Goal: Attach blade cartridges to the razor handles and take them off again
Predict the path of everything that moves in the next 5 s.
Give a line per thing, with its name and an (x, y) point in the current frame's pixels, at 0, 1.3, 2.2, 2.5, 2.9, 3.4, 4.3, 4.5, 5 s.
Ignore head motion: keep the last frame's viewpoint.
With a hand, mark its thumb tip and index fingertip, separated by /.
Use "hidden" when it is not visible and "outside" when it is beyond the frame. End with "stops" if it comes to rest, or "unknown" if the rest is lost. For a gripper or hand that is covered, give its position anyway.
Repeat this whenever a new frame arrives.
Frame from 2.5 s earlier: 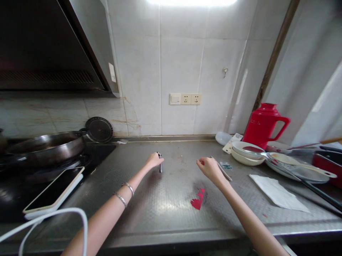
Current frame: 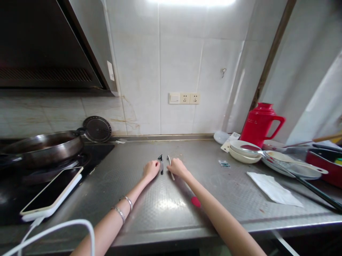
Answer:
clear case of blade cartridges: (224, 164) hidden (205, 161) (190, 168) (185, 169) (178, 161) stops
left hand: (158, 163)/(158, 168) (154, 151)/(153, 156) (170, 159)/(169, 153) (186, 176)/(184, 161) (184, 177)/(182, 166) (178, 166)/(176, 160) (167, 158)/(166, 157) (153, 157)/(152, 159) (147, 160)/(145, 165)

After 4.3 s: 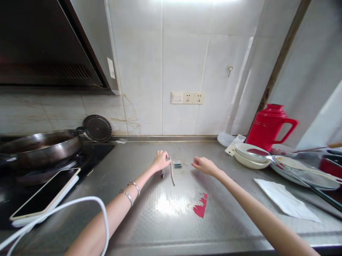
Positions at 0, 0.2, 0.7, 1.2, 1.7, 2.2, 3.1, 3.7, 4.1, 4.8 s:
black and silver razor handle: (163, 171) (163, 171) (163, 171) (163, 171) (163, 171) (163, 163) (158, 161) (158, 161) (159, 156) (161, 155)
left hand: (169, 161)/(167, 159) (154, 158)/(153, 161) (147, 162)/(145, 167) (147, 162)/(145, 167) (158, 162)/(155, 164) (164, 162)/(162, 165) (160, 154)/(161, 161) (160, 154)/(161, 160) (160, 153)/(163, 155) (165, 154)/(164, 153)
right hand: (193, 164)/(195, 165) (193, 161)/(198, 166) (198, 160)/(199, 166) (198, 160)/(200, 166) (198, 160)/(200, 165) (197, 160)/(200, 165) (197, 160)/(200, 166) (198, 160)/(200, 166) (196, 158)/(198, 164) (173, 168)/(175, 171)

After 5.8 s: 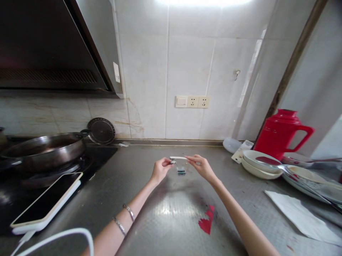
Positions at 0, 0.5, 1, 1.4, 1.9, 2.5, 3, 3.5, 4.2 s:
white toothbrush: (184, 159) (186, 159) (188, 158) (187, 159) (188, 160) (185, 161) (189, 159) (190, 160) (192, 153)

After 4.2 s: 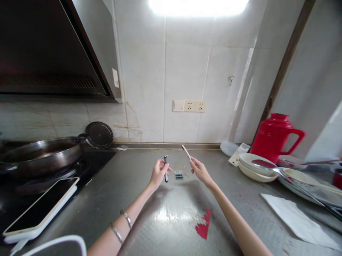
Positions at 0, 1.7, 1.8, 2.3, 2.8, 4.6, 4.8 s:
white toothbrush: (189, 156) (179, 170) (176, 172) (172, 179) (174, 176) (160, 181) (182, 156)
left hand: (169, 164)/(165, 164) (169, 167)/(169, 169) (170, 168)/(170, 169) (170, 168)/(170, 169) (169, 168)/(169, 170) (168, 167)/(167, 169) (167, 165)/(169, 164)
right hand: (190, 161)/(187, 157) (176, 177)/(178, 168) (174, 178)/(176, 169) (172, 183)/(175, 173) (172, 183)/(176, 172) (162, 183)/(162, 174) (183, 159)/(176, 165)

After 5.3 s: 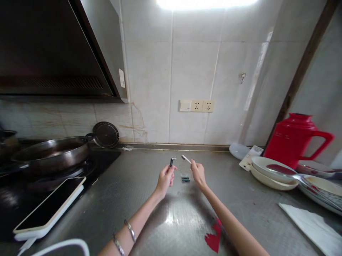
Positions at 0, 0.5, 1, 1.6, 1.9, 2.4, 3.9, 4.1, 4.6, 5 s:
black and silver razor handle: (170, 165) (175, 168) (178, 171) (178, 171) (176, 167) (174, 161) (173, 156) stops
white toothbrush: (189, 161) (190, 162) (189, 166) (187, 165) (195, 159) (189, 152) (197, 142) (191, 147) (179, 162) (180, 163)
left hand: (175, 167)/(176, 170) (178, 169)/(178, 176) (180, 171)/(179, 182) (179, 170)/(178, 181) (183, 169)/(178, 177) (182, 157)/(173, 165) (180, 154)/(173, 164) (179, 153)/(176, 164) stops
right hand: (193, 160)/(195, 169) (193, 161)/(194, 172) (192, 161)/(195, 172) (191, 162)/(194, 173) (199, 155)/(202, 166) (197, 144)/(203, 155) (199, 143)/(202, 153) (192, 148)/(190, 154) (180, 165)/(177, 174) (180, 168)/(177, 176)

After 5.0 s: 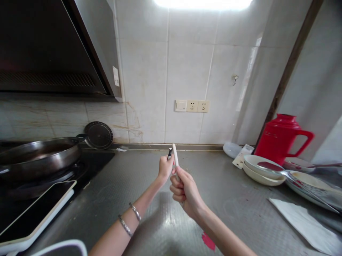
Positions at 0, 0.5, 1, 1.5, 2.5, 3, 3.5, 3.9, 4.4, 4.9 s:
black and silver razor handle: (169, 154) (170, 154) (166, 153) (166, 159) (172, 160) (173, 161) (173, 160) (173, 160) (172, 159) (173, 157)
white toothbrush: (177, 163) (177, 163) (169, 170) (190, 132) (182, 148) (183, 147) (183, 147) (184, 147) (186, 146) (190, 143)
left hand: (176, 153)/(173, 164) (175, 153)/(172, 164) (172, 151)/(169, 161) (168, 150)/(170, 154) (175, 154)/(177, 157) (177, 155)/(178, 158) (177, 155)/(178, 158) (177, 155)/(178, 158) (175, 152)/(177, 156) (179, 150)/(179, 156)
right hand: (177, 168)/(174, 177) (176, 168)/(174, 177) (172, 170)/(170, 177) (191, 134)/(186, 140) (182, 148)/(185, 156) (184, 147)/(188, 154) (184, 146)/(187, 154) (186, 147)/(188, 154) (187, 145)/(190, 153) (192, 143)/(194, 151)

